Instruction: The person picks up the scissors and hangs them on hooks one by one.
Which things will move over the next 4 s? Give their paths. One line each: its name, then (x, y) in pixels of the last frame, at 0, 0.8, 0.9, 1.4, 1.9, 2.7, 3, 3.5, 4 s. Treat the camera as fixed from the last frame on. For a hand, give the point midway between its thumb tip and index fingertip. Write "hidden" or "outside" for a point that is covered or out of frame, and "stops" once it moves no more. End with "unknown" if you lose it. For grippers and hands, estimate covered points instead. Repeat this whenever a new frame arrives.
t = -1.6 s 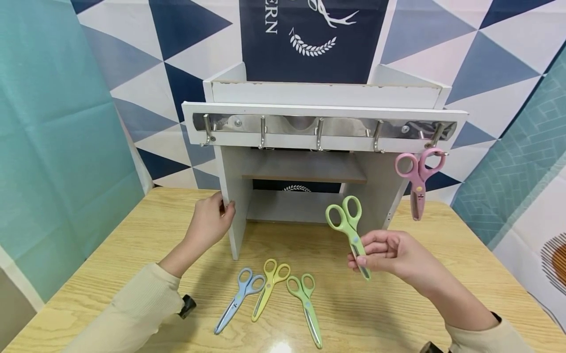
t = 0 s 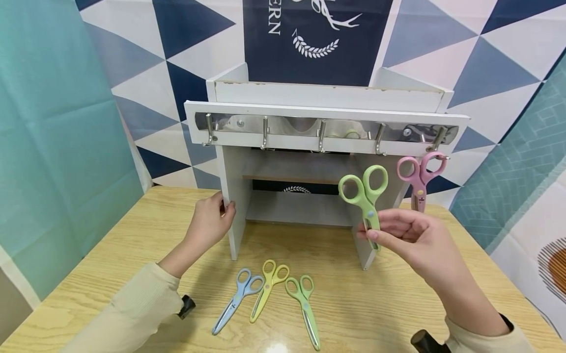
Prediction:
light green scissors: (368, 204) (376, 196) (377, 195) (383, 192) (387, 191) (386, 184) (382, 183) (376, 181) (373, 183)
right hand: (377, 229) (382, 221) (383, 220) (388, 218) (391, 216) (391, 208) (387, 207) (383, 206) (381, 206)

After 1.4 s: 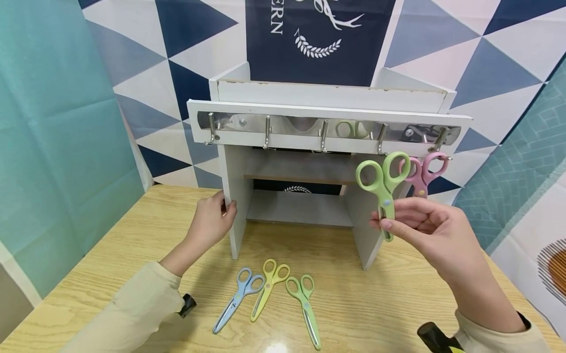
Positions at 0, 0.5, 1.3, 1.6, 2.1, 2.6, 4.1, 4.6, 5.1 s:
light green scissors: (385, 192) (388, 191) (388, 184) (383, 183) (378, 181) (375, 183) (367, 181) stops
right hand: (390, 218) (393, 216) (392, 208) (389, 207) (385, 206) (382, 206) (373, 231) (355, 256) (338, 276)

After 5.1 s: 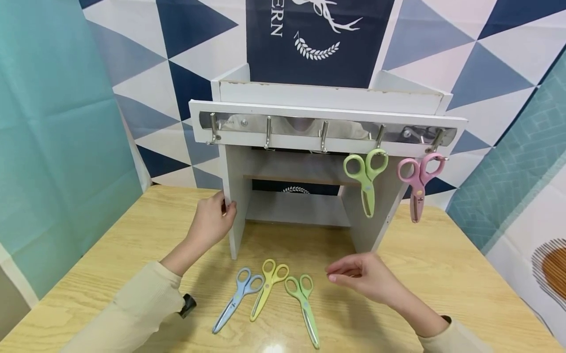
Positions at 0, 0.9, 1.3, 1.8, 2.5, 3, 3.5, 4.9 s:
light green scissors: (305, 305) (305, 305) (307, 303) (311, 295) (315, 286) (318, 285) (322, 288) (320, 282)
right hand: (338, 275) (323, 305) (319, 314) (329, 307) (338, 301) (343, 299) (347, 292) (347, 281)

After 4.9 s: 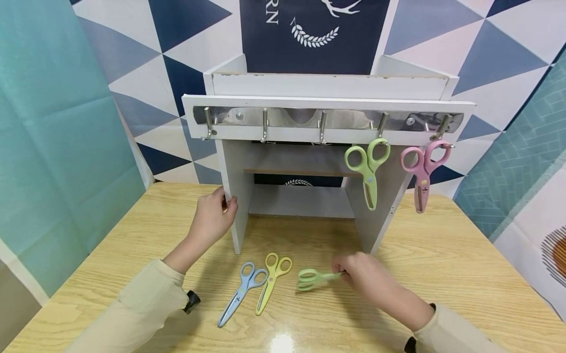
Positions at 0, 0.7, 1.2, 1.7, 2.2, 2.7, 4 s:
light green scissors: (323, 277) (307, 257) (304, 250) (305, 243) (302, 228) (306, 220) (313, 189)
right hand: (351, 275) (333, 258) (331, 250) (329, 248) (323, 241) (322, 234) (328, 212)

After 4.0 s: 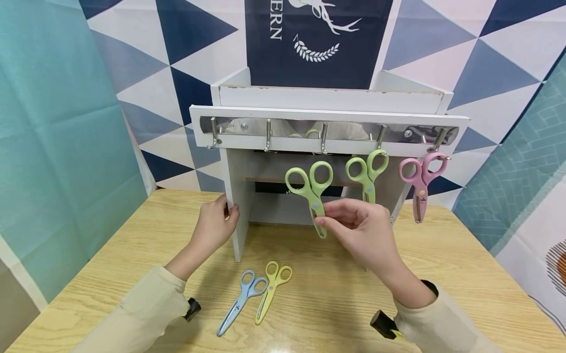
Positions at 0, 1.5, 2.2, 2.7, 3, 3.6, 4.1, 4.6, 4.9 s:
light green scissors: (314, 197) (317, 187) (317, 181) stops
right hand: (328, 219) (330, 208) (326, 229) (303, 267) (291, 282) (265, 313) (271, 335) (282, 331) (292, 326)

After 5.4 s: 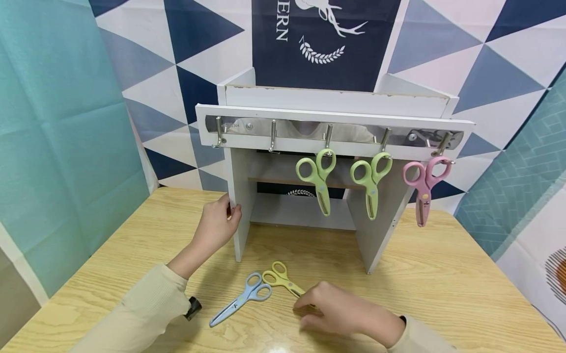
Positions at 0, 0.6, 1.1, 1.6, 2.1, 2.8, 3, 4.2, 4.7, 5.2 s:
yellow scissors: (287, 284) (291, 284) (290, 284) (290, 283) (295, 281) (302, 285) (302, 288) (302, 300) (296, 291) (293, 278)
right hand: (304, 319) (312, 304) (314, 297) (315, 294) (322, 289) (321, 294) (322, 300) (318, 311) (315, 306) (310, 294)

